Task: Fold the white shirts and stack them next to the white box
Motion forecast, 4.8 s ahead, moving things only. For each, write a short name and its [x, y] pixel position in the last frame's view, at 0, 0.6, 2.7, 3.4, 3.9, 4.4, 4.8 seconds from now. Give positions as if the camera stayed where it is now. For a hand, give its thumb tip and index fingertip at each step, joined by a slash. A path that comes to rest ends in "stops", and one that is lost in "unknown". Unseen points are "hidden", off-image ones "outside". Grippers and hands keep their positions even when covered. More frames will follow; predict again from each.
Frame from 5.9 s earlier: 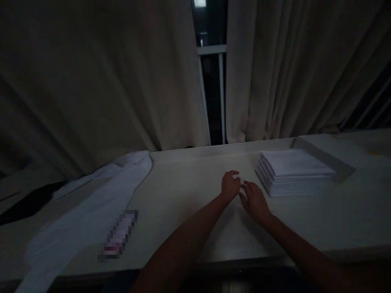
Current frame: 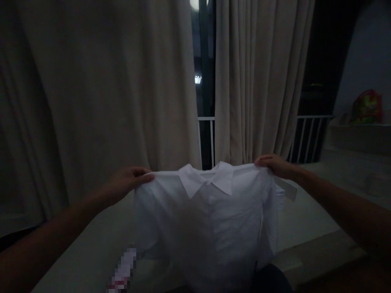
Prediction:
white long-sleeved collared shirt: [208, 230] [206, 227] [206, 238] [206, 250] [205, 247] [205, 241] [203, 245]
left hand: [156, 176]/[154, 180] [147, 167]/[146, 167] [160, 195]/[156, 199] [178, 217]/[178, 218] [192, 208]/[192, 210] [193, 204]/[191, 201] [199, 217]/[198, 210]
right hand: [257, 165]/[257, 167] [257, 152]/[258, 152] [239, 179]/[242, 182] [225, 206]/[224, 205] [210, 205]/[209, 205] [209, 203]/[207, 200] [204, 214]/[204, 209]

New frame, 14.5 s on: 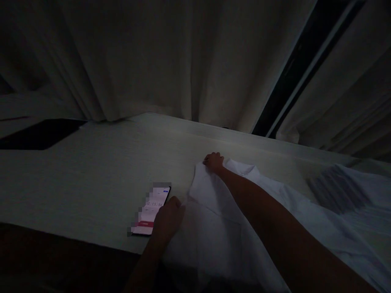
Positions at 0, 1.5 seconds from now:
white long-sleeved collared shirt: [229, 228] [237, 223]
right hand: [206, 162]/[206, 161] [213, 182]/[212, 170]

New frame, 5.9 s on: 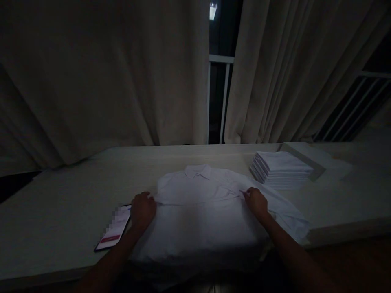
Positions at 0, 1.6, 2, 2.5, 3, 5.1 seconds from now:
white long-sleeved collared shirt: [205, 213] [200, 210] [199, 208] [198, 206] [200, 212] [202, 207]
right hand: [243, 193]/[246, 193] [295, 217]/[300, 227] [323, 210]/[320, 208] [319, 114]/[310, 115] [220, 133]/[216, 133] [245, 195]/[243, 190]

